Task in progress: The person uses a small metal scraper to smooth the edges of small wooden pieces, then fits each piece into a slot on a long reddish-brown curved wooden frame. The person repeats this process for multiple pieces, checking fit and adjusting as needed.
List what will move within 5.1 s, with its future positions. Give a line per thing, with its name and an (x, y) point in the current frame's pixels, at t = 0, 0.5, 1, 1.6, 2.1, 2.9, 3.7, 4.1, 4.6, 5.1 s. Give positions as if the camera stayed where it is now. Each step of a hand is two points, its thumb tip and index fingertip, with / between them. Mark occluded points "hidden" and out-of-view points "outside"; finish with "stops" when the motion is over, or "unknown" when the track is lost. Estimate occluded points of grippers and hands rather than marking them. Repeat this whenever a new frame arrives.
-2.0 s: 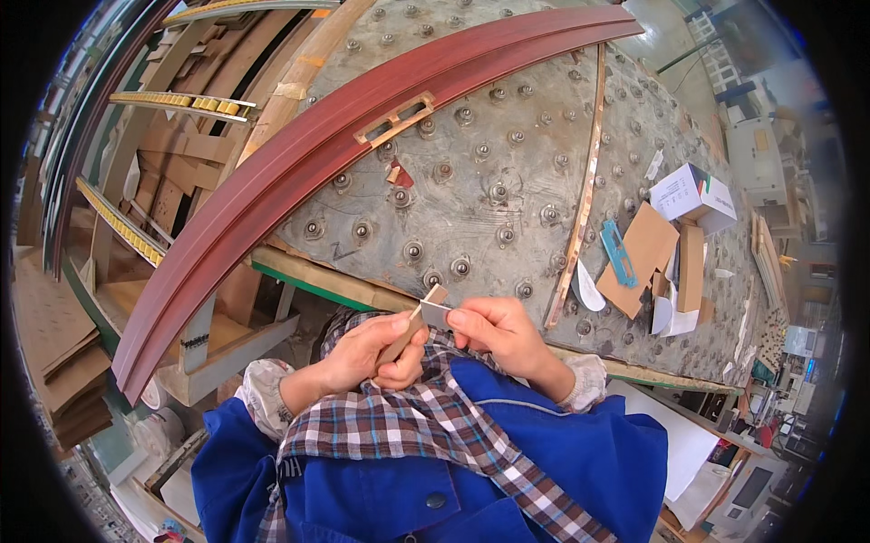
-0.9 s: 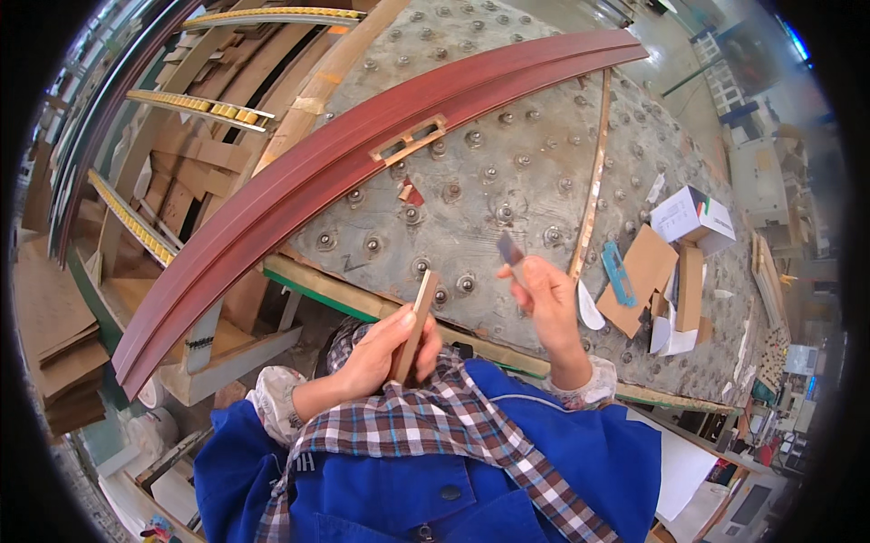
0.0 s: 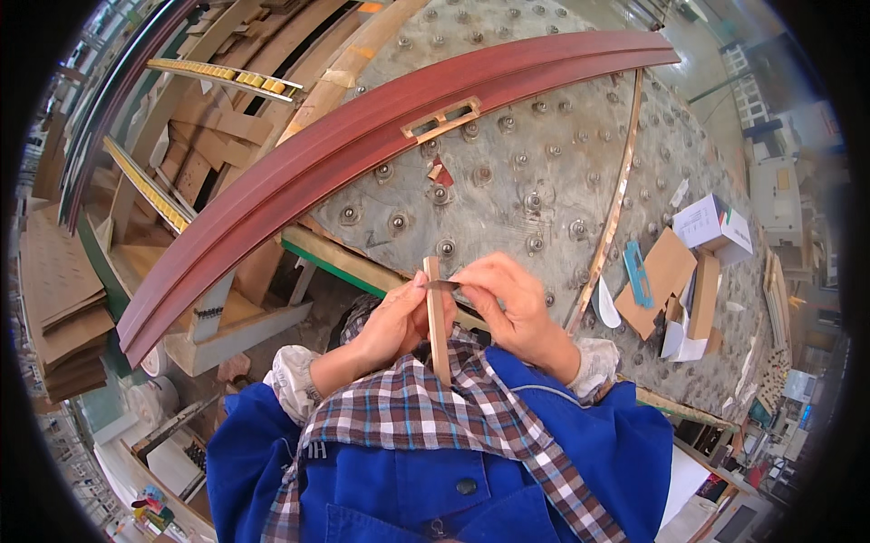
small wooden strip: (438, 320) (436, 330) (434, 346) (429, 350) stops
small metal scraper blade: (449, 285) (452, 287) (447, 310) (440, 331) (432, 331) (430, 315) (426, 317) (428, 336) (427, 322) (427, 376)
left hand: (416, 275)/(446, 305) (412, 255)/(444, 282) (414, 271)/(442, 299) (409, 277)/(431, 308) (410, 275)/(430, 307) (410, 279)/(428, 310) (406, 282)/(424, 312) stops
right hand: (467, 289)/(463, 277) (460, 287)/(465, 288) (459, 298)/(479, 312) (451, 319)/(475, 332) (445, 318)/(470, 332) (444, 308)/(466, 324) (439, 310)/(466, 326) (440, 328)/(466, 338) (442, 311)/(465, 325) (434, 358)/(459, 359)

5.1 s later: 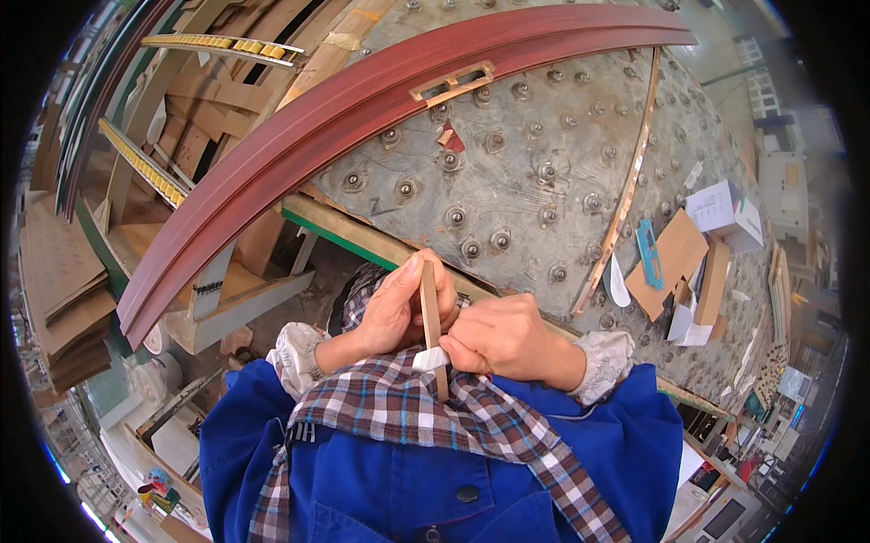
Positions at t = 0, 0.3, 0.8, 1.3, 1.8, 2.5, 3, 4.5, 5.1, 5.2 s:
small wooden strip: (432, 330) (436, 319) (436, 317) (439, 326) (437, 329) (436, 324) (436, 326) (434, 325) (433, 274) (430, 258)
small metal scraper blade: (436, 357) (459, 351) (457, 316) (443, 324) (443, 354) (440, 325) (439, 335) (436, 342) (502, 289) (499, 293)
left hand: (411, 254)/(434, 286) (410, 245)/(435, 277) (414, 250)/(442, 279) (417, 257)/(442, 292) (418, 261)/(439, 295) (419, 258)/(439, 290) (421, 259)/(439, 292) (418, 257)/(438, 290) (380, 207)/(415, 229) (377, 199)/(412, 218)
right hand: (444, 338)/(471, 339) (470, 353)/(480, 337) (469, 317)/(475, 306) (456, 327)/(472, 326) (457, 355)/(473, 351) (454, 335)/(469, 334) (452, 342)/(467, 341) (451, 347)/(464, 344) (479, 296)/(464, 296) (472, 303)/(458, 300)

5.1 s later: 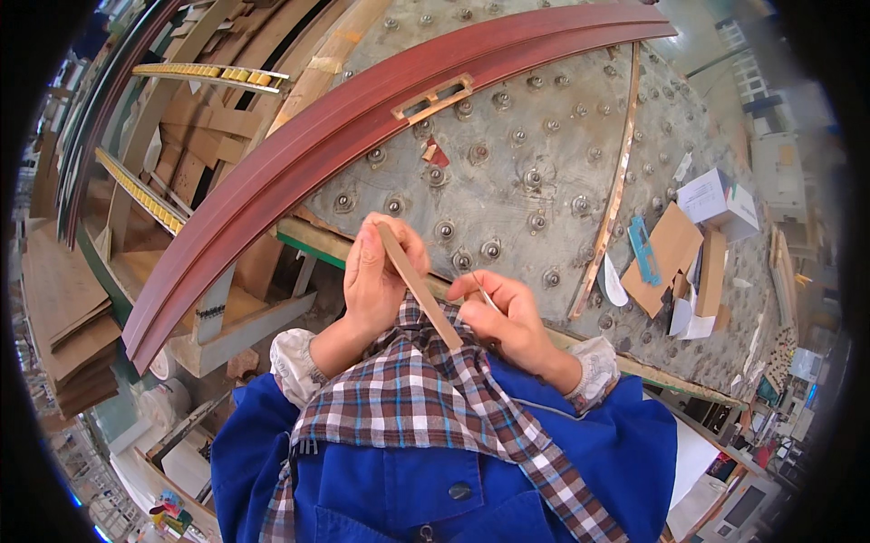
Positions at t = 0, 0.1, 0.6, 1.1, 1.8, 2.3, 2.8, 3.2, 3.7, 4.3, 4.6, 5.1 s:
small wooden strip: (419, 286) (415, 272) (435, 276) (426, 272) (425, 284) stops
small metal scraper blade: (488, 297) (485, 301) (484, 284) (454, 291) (440, 298) (437, 304) (436, 299) (432, 304) (432, 306) (431, 333) (433, 308) (433, 315)
left hand: (364, 225)/(400, 245) (360, 218)/(395, 234) (401, 222)/(427, 238) (404, 215)/(429, 238) (404, 228)/(433, 249) (402, 229)/(432, 251) (404, 229)/(434, 251) (404, 232)/(432, 254) (403, 233)/(433, 254) (402, 230)/(428, 251) stops
right hand: (465, 305)/(452, 306) (459, 313)/(446, 310) (459, 298)/(451, 308) (437, 358)/(470, 290) (422, 366)/(463, 294) (420, 364)/(466, 299) (419, 369)/(463, 298) (421, 369)/(458, 293) (419, 366)/(458, 297) (419, 376)/(460, 315) (417, 367)/(462, 301) (417, 367)/(469, 313)

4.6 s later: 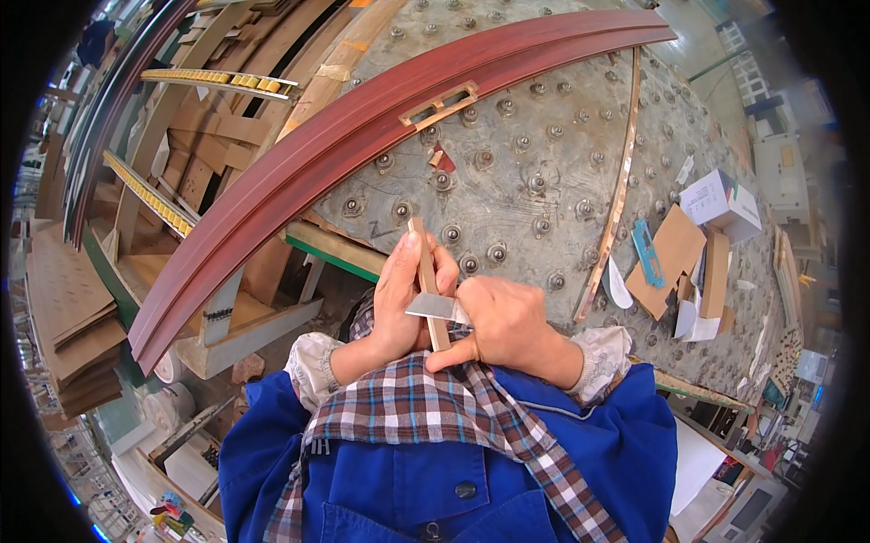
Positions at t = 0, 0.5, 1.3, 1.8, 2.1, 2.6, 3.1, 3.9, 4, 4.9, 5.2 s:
small wooden strip: (430, 284) (431, 283) (430, 279) (420, 253) (432, 217) (449, 182) (433, 136) (432, 117) (433, 117) (445, 119) (447, 120)
small metal scraper blade: (440, 308) (440, 315) (515, 271) (526, 222) stops
left hand: (408, 233)/(434, 254) (411, 231)/(434, 256) (402, 231)/(437, 236) (414, 205)/(435, 232) (411, 190)/(418, 164) (405, 189)/(403, 166) (419, 153)/(408, 128) (420, 140)/(409, 121) (424, 137)/(414, 120) (418, 138)/(409, 129) (418, 140)/(407, 131)
right hand: (425, 363)/(469, 299) (425, 364)/(476, 311) (483, 294)/(509, 268) (508, 206)/(512, 186) (441, 232)/(429, 224) (475, 191)/(480, 169) (468, 131)/(461, 120) (465, 107)/(456, 99) (466, 107)/(456, 99) (472, 106)/(465, 122) (472, 107)/(465, 124)

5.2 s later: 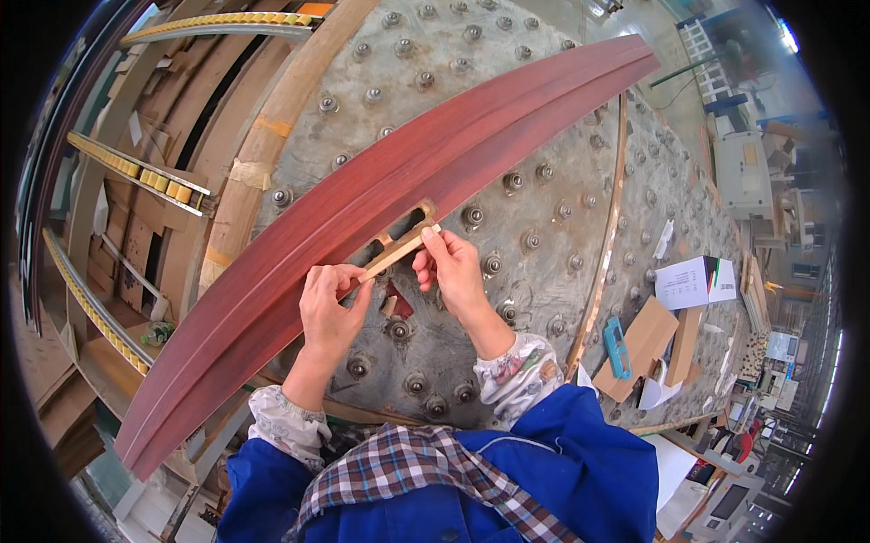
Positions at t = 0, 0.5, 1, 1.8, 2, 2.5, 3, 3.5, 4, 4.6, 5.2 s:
small wooden strip: (398, 252) (397, 250) (378, 260) (377, 263) (376, 263) (376, 261) (396, 247) (394, 251) stops
left hand: (365, 283)/(351, 282) (364, 282)/(348, 282) (363, 288)/(346, 265) (368, 281)/(357, 268) (368, 281)/(357, 269) (368, 279)/(357, 269) (368, 280)/(355, 277) (366, 283)/(350, 282) (366, 283)/(354, 277) (363, 283)/(351, 279) (362, 280)/(348, 270)
right hand: (430, 228)/(421, 248) (422, 230)/(412, 237) (407, 253)/(392, 238) (402, 257)/(385, 247) (401, 255)/(385, 246) (399, 257)/(385, 247) (431, 233)/(428, 252) (426, 226)/(415, 247) (426, 225)/(412, 243) (426, 227)/(412, 247) (417, 234)/(406, 257)

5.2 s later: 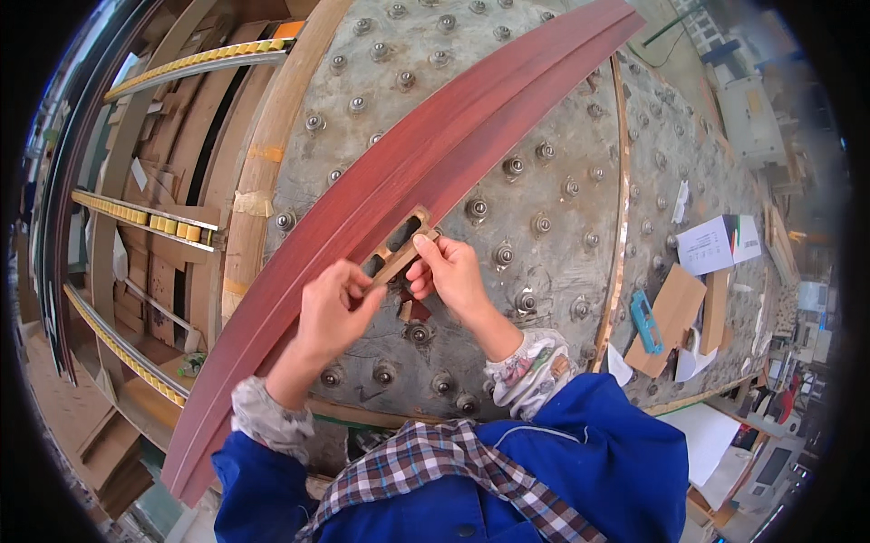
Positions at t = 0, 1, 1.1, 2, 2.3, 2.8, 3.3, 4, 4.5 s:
small wooden strip: (401, 261) (398, 269) (400, 271) (423, 380) (410, 402) stops
small metal scraper blade: hidden hidden hidden (522, 369) (525, 374) (464, 432) (419, 429) (412, 427) (411, 423)
left hand: (375, 290)/(360, 283) (418, 223)/(412, 161) (419, 223)/(412, 161) (427, 389)/(424, 385) (406, 409)/(411, 416) (406, 419)/(404, 419) (408, 411)/(399, 421) stops
right hand: (423, 237)/(417, 261) (412, 244)/(405, 268) (415, 246)/(407, 269) (526, 355)/(534, 343) (521, 358)/(530, 341) (472, 406)/(468, 398) (433, 409)/(441, 404) stops

